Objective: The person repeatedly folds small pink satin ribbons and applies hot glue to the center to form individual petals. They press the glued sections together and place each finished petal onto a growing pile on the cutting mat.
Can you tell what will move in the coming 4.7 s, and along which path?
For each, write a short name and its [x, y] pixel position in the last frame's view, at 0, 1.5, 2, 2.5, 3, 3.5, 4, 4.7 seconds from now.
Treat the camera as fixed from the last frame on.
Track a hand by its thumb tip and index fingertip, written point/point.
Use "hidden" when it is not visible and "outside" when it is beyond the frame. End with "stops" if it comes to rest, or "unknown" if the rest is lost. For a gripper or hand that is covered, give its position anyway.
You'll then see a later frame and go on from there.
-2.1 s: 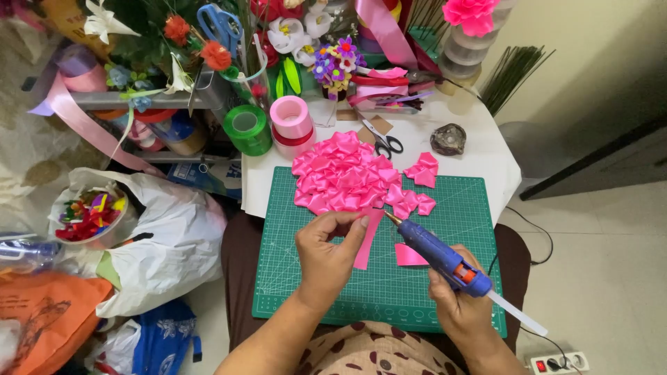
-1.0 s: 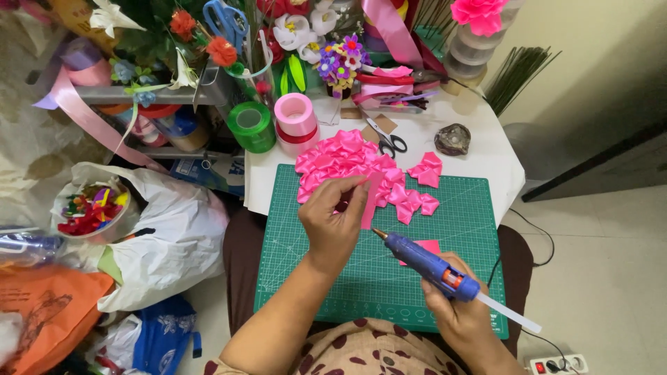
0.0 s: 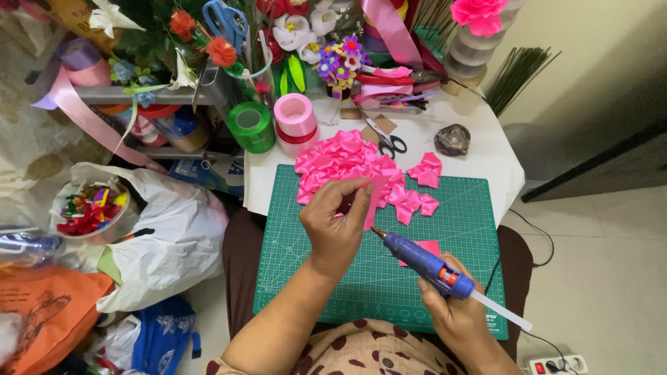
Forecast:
blue hot glue gun: [426, 265] [459, 150] [455, 162] stops
pink satin ribbon piece: [373, 201] [370, 209] [389, 244] [390, 248] [399, 213] [395, 217] [395, 218] [396, 229]
left hand: [369, 186]/[367, 183] [368, 194]/[367, 191] [394, 241]/[395, 197] [406, 227]/[422, 204] [388, 222]/[400, 216] [398, 224]/[404, 216] [395, 230]/[402, 216] [412, 244]/[393, 196]
right hand: [420, 278]/[420, 273] [461, 167]/[472, 146] [423, 222]/[415, 197] [411, 246]/[413, 240] [419, 230]/[418, 232] [417, 229]/[422, 233] [416, 227]/[420, 231] [409, 235]/[418, 219]

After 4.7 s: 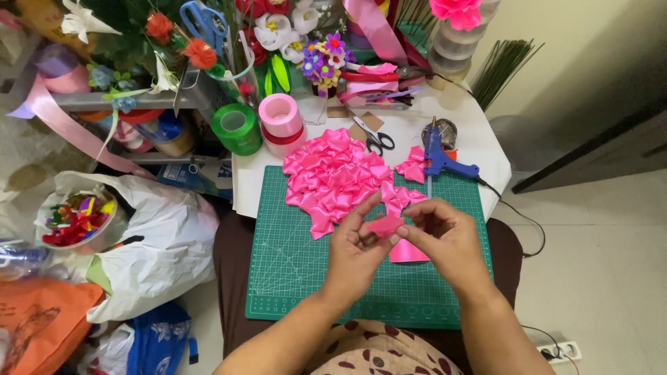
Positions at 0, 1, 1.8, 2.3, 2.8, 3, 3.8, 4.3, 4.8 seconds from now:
pink satin ribbon piece: [384, 226] [389, 219] [384, 236] [384, 236] [379, 234] [375, 232] [379, 220] [379, 215] [365, 206]
left hand: [399, 240]/[380, 194] [387, 224]/[358, 184] [379, 227]/[369, 196] [382, 230]/[370, 194] [376, 224]/[365, 192] [377, 220]/[363, 192] [370, 210]/[355, 187] [378, 222]/[354, 193] [364, 213]/[342, 188]
right hand: [396, 231]/[405, 216] [406, 220]/[411, 198] [407, 230]/[396, 230] [407, 233]/[394, 231] [404, 231]/[386, 224] [406, 234]/[379, 225] [378, 239]/[378, 233] [381, 221]/[383, 223] [451, 174]/[448, 149]

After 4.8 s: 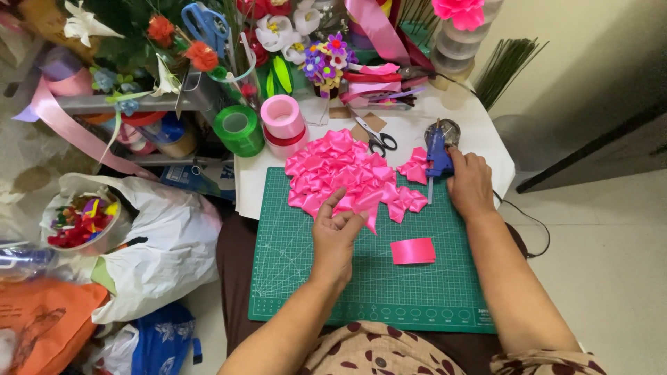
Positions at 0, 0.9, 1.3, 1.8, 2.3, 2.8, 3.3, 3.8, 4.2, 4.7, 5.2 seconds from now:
blue hot glue gun: [440, 156] [429, 257] [431, 259] [433, 258] [433, 257] [440, 257] [443, 255] [443, 255] [440, 201] [443, 146] [444, 159]
left hand: [368, 215]/[345, 190] [358, 214]/[330, 182] [359, 217]/[332, 183] [365, 216]/[337, 182] [364, 216]/[337, 183] [363, 216]/[338, 183] [367, 220]/[354, 191] [368, 220]/[354, 193] [365, 218]/[347, 189] [362, 215]/[344, 187] [366, 218]/[350, 191]
right hand: [455, 175]/[452, 149] [423, 270]/[426, 257] [425, 268]/[428, 257] [425, 268]/[429, 258] [424, 269]/[429, 260] [432, 268]/[436, 260] [433, 265]/[438, 258] [433, 264]/[437, 259] [435, 216]/[449, 206] [453, 165]/[457, 138] [386, 235]/[381, 233]

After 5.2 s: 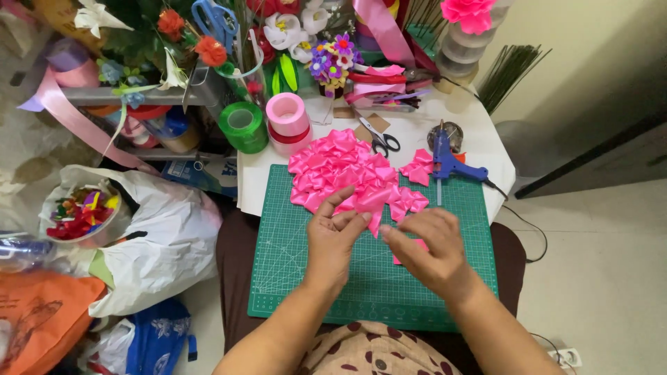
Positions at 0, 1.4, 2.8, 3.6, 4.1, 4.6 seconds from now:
pink satin ribbon piece: [376, 204] [390, 215] [389, 219] [389, 236] stops
left hand: [369, 217]/[353, 189] [386, 228]/[368, 190] [384, 234]/[369, 192] [394, 235]/[382, 197] [391, 234]/[377, 195] [389, 233]/[380, 198]
right hand: [389, 234]/[383, 232] [392, 225]/[399, 229] [400, 223]/[404, 197] [391, 226]/[399, 204] [394, 223]/[401, 201] [398, 221]/[400, 217]

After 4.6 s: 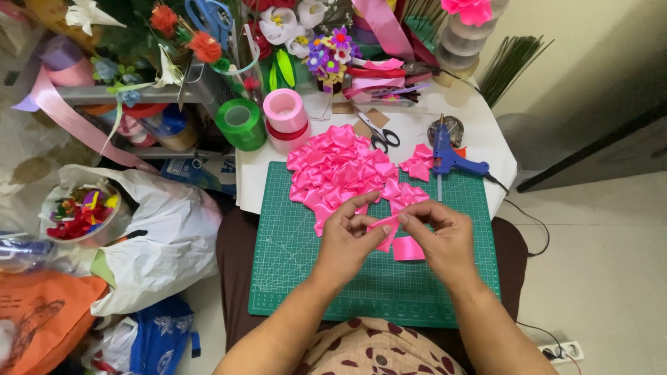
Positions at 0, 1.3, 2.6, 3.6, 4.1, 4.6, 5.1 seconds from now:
pink satin ribbon piece: [386, 230] [383, 229] [380, 230] [384, 226] [383, 206] [383, 194] [372, 190]
left hand: [389, 229]/[379, 194] [391, 226]/[391, 211] [382, 221]/[372, 203] [387, 225]/[370, 189] [389, 216]/[362, 183] [379, 208]/[363, 161] [366, 199]/[348, 170]
right hand: [398, 217]/[400, 214] [399, 218]/[395, 216] [396, 228]/[386, 225] [388, 223]/[388, 225] [394, 204]/[394, 212] [387, 204]/[388, 205] [389, 199]/[383, 192]

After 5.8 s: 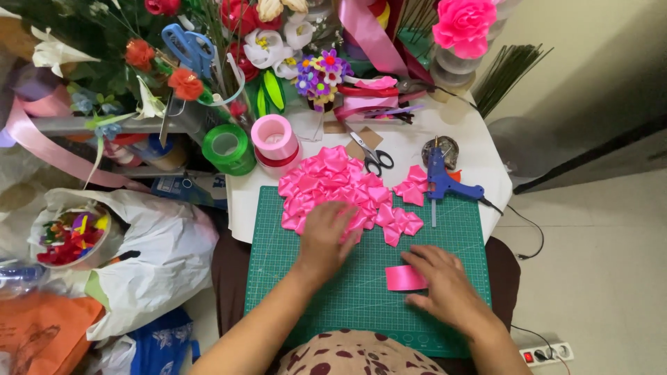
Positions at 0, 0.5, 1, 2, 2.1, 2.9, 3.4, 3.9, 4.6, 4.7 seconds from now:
blue hot glue gun: [441, 179] [441, 179] [441, 179] [441, 179] [440, 177] [450, 228] [427, 253] stops
pink satin ribbon piece: [405, 278] [396, 260] [389, 257] [359, 233] [353, 228] [354, 242] [360, 252] stops
left hand: [360, 229]/[356, 208] [356, 240]/[374, 231] [364, 260]/[369, 251] [353, 228]/[338, 215] [344, 225]/[329, 214] [349, 230]/[337, 206] [357, 238]/[354, 227] [360, 243]/[358, 231] stops
right hand: [406, 301]/[403, 254] [395, 276]/[397, 246] [398, 269]/[399, 266] [458, 198]/[447, 197] [472, 184]/[464, 188] [445, 249]/[447, 224] [420, 269]/[421, 260] [422, 270]/[423, 267] stops

